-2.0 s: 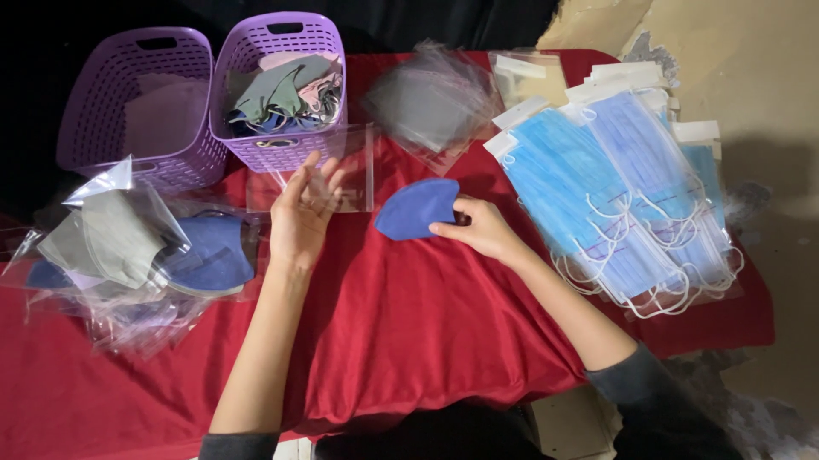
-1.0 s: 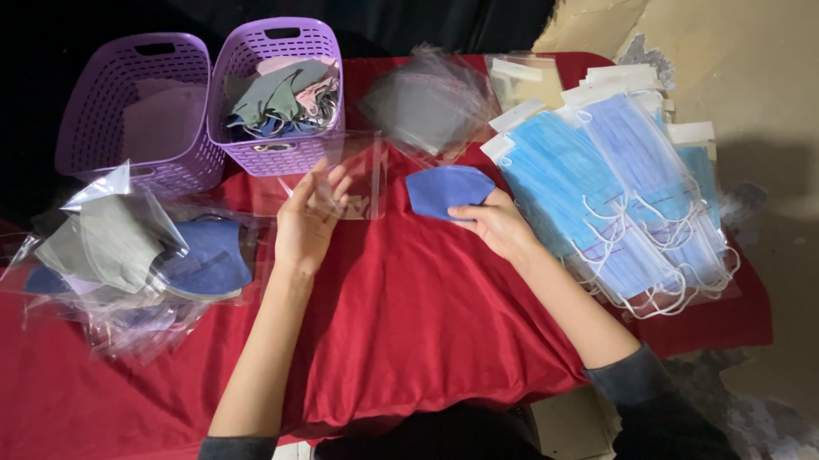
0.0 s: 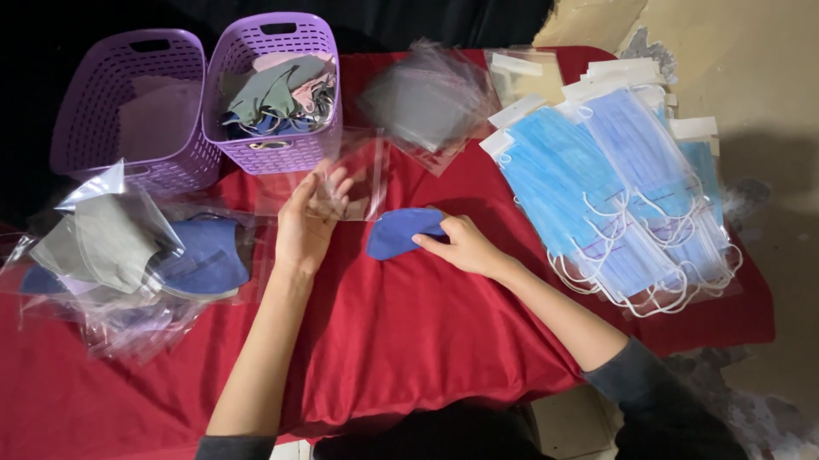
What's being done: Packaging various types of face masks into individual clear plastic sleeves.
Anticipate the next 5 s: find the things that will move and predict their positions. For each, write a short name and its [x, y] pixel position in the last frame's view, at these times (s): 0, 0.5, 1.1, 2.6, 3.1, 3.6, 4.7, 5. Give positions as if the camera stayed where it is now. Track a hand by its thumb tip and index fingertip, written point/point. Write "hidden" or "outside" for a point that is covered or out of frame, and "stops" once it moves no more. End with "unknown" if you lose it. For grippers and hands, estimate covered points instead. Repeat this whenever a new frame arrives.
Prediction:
blue folded face mask: [406, 233] [440, 190] [442, 189] [437, 189] [443, 184] [443, 183] [418, 192] [417, 190]
clear plastic sleeve: [322, 175] [322, 178] [344, 185] [344, 184] [370, 184] [375, 184] stops
left hand: [312, 178]/[325, 162] [316, 178]/[330, 164] [337, 184]/[349, 172] [338, 185]/[348, 170] [365, 195]/[373, 177] [381, 208]/[379, 187] [393, 214]/[380, 185] [394, 213]/[381, 184]
right hand: [412, 239]/[415, 228] [436, 200]/[439, 189] [436, 200]/[437, 188] [439, 199]/[444, 189] [445, 197]/[449, 186] [446, 196]/[450, 186] [427, 207]/[432, 195] [432, 214]/[432, 215]

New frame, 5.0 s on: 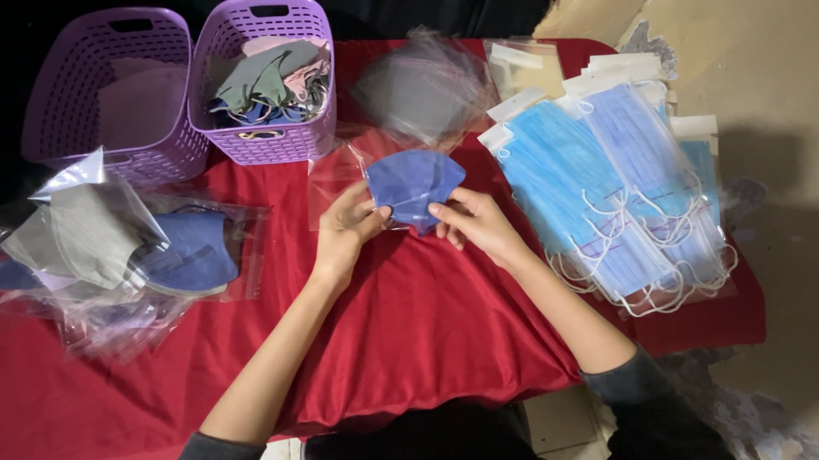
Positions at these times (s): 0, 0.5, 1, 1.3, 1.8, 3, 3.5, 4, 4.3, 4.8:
blue folded face mask: [415, 184] [418, 176] [414, 180] [415, 185] [414, 188] [412, 192] [404, 194] [192, 148] [56, 209] [74, 221]
clear plastic sleeve: [371, 183] [377, 180] [368, 182] [368, 183] [366, 180] [407, 200] [401, 198] [200, 159] [60, 219] [79, 229]
left hand: [391, 208]/[378, 177] [397, 210]/[383, 179] [401, 211]/[397, 197] [403, 214]/[399, 202] [398, 207]/[392, 192] [400, 214]/[410, 221] [390, 203]/[396, 230] [202, 163]/[124, 141] [52, 218]/outside [141, 194]/[102, 181]
right hand: [430, 208]/[429, 209] [434, 207]/[439, 204] [430, 213]/[434, 188] [429, 209]/[428, 199] [428, 216]/[426, 202] [421, 216]/[417, 201] [418, 216]/[417, 220] stops

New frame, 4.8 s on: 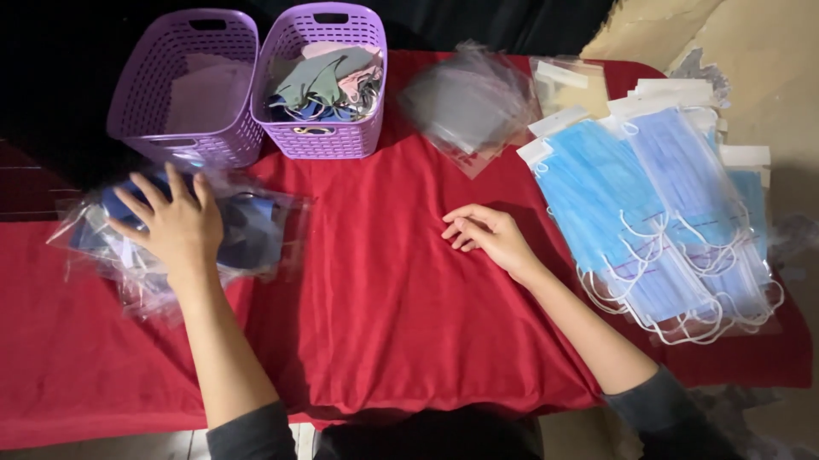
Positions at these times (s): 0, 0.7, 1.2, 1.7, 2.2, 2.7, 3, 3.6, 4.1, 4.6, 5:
blue folded face mask: [138, 197] [154, 199] stops
grey folded face mask: hidden hidden [310, 67] [398, 89] [437, 225] [427, 229] [427, 229] [427, 229] [427, 229] [417, 225] [435, 216]
clear plastic sleeve: hidden hidden hidden hidden [484, 140] [475, 156] [468, 163] [421, 174] [419, 174] [365, 151] [352, 159]
left hand: [198, 178]/[166, 163] [313, 87]/[302, 78] [293, 87]/[293, 84] [352, 123]/[359, 115] [424, 238]/[412, 221] [377, 186]/[387, 180] [413, 210]/[404, 165] [412, 193]/[407, 187] [414, 192]/[412, 198] [363, 168]/[358, 168] [350, 167]/[346, 166]
right hand: [457, 223]/[446, 222] [453, 236]/[443, 221] [450, 236]/[443, 220] [451, 235]/[444, 219] [474, 208]/[478, 174] [479, 203]/[484, 197] [486, 199]/[485, 197] [460, 217]/[470, 183] [466, 209]/[462, 202] [441, 237]/[448, 204] [460, 221]/[469, 206]

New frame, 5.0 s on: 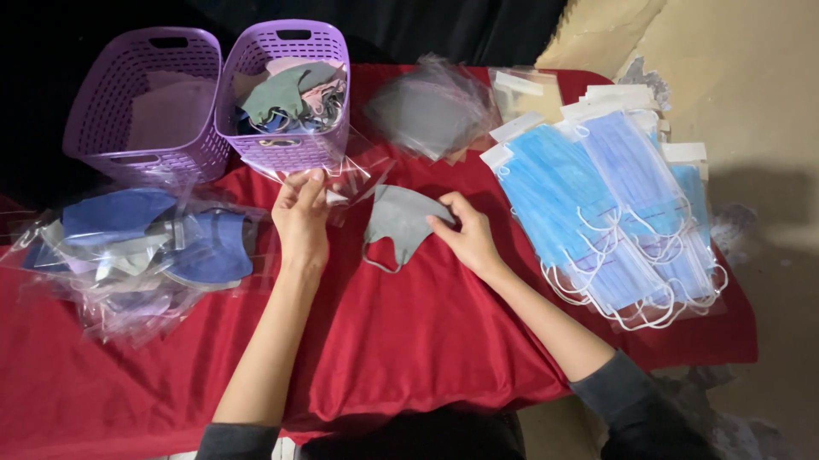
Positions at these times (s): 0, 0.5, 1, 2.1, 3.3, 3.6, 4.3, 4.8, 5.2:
grey folded face mask: [404, 218] [387, 252] [390, 252] [414, 221] [390, 191] [378, 183] [84, 224] stops
clear plastic sleeve: [320, 166] [314, 172] [335, 171] [380, 164] [391, 179] [383, 174] [80, 228] stops
left hand: [319, 174]/[315, 174] [310, 171]/[307, 175] [325, 173]/[321, 173] [384, 201]/[378, 191] [414, 221]/[402, 215] [411, 211]/[400, 210] [131, 177]/[139, 179] [261, 130]/[263, 119] [270, 116]/[257, 106]
right hand: [430, 223]/[437, 208] [404, 266]/[398, 256] [404, 251]/[401, 230] [426, 221]/[426, 205] [431, 218]/[430, 207] [426, 217]/[420, 205] [427, 221]/[419, 207] [429, 226]/[420, 213] [428, 232]/[420, 216]

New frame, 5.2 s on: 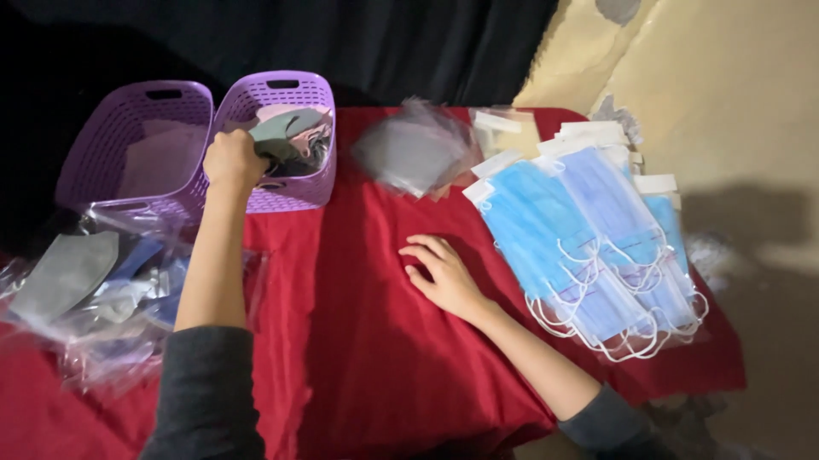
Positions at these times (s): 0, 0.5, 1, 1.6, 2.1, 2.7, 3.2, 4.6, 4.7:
green folded face mask: [271, 132] [273, 131] [370, 206] [384, 253] stops
clear plastic sleeve: hidden hidden hidden hidden [424, 174] [376, 244] [360, 240] [392, 247] [392, 246]
left hand: [258, 158]/[246, 150] [248, 142]/[249, 138] [329, 215]/[336, 206] [315, 255]/[330, 237] [316, 253]/[329, 237] [353, 227]/[350, 216] [346, 227]/[352, 215] [367, 238]/[364, 231] [366, 236]/[365, 231]
right hand: [411, 267]/[403, 252] [409, 267]/[402, 250] [409, 265]/[405, 249] [439, 221]/[436, 199] [432, 217]/[426, 207] [383, 291]/[370, 283] [425, 240]/[420, 218] [426, 238]/[439, 210] [425, 238]/[437, 208]

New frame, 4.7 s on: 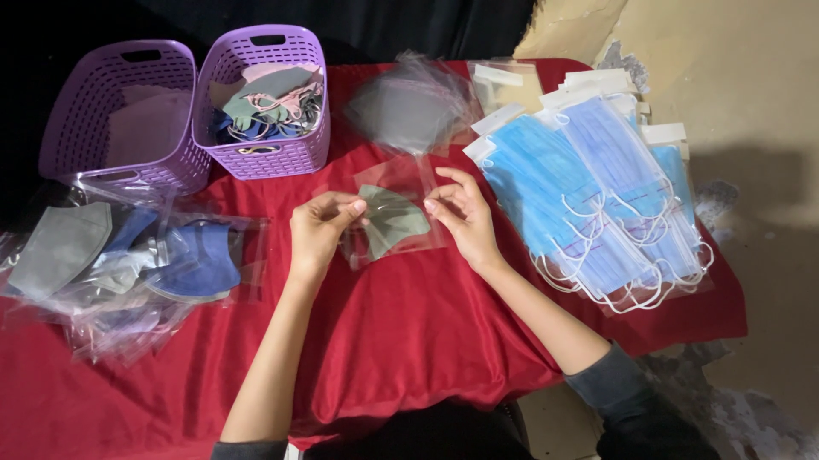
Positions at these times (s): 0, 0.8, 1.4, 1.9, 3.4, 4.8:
green folded face mask: [390, 218] [390, 218] [390, 218] [390, 218] [403, 194] [411, 210]
clear plastic sleeve: [394, 212] [387, 212] [392, 209] [394, 193] [299, 169] [315, 185]
left hand: [367, 203]/[365, 197] [366, 206]/[360, 196] [373, 205]/[368, 189] [388, 208]/[390, 185] [288, 171]/[299, 161] [307, 178]/[315, 167]
right hand: [429, 203]/[440, 170] [430, 198]/[425, 190] [416, 215]/[403, 203] [430, 196]/[412, 179] [436, 202]/[445, 186] [418, 223]/[423, 191]

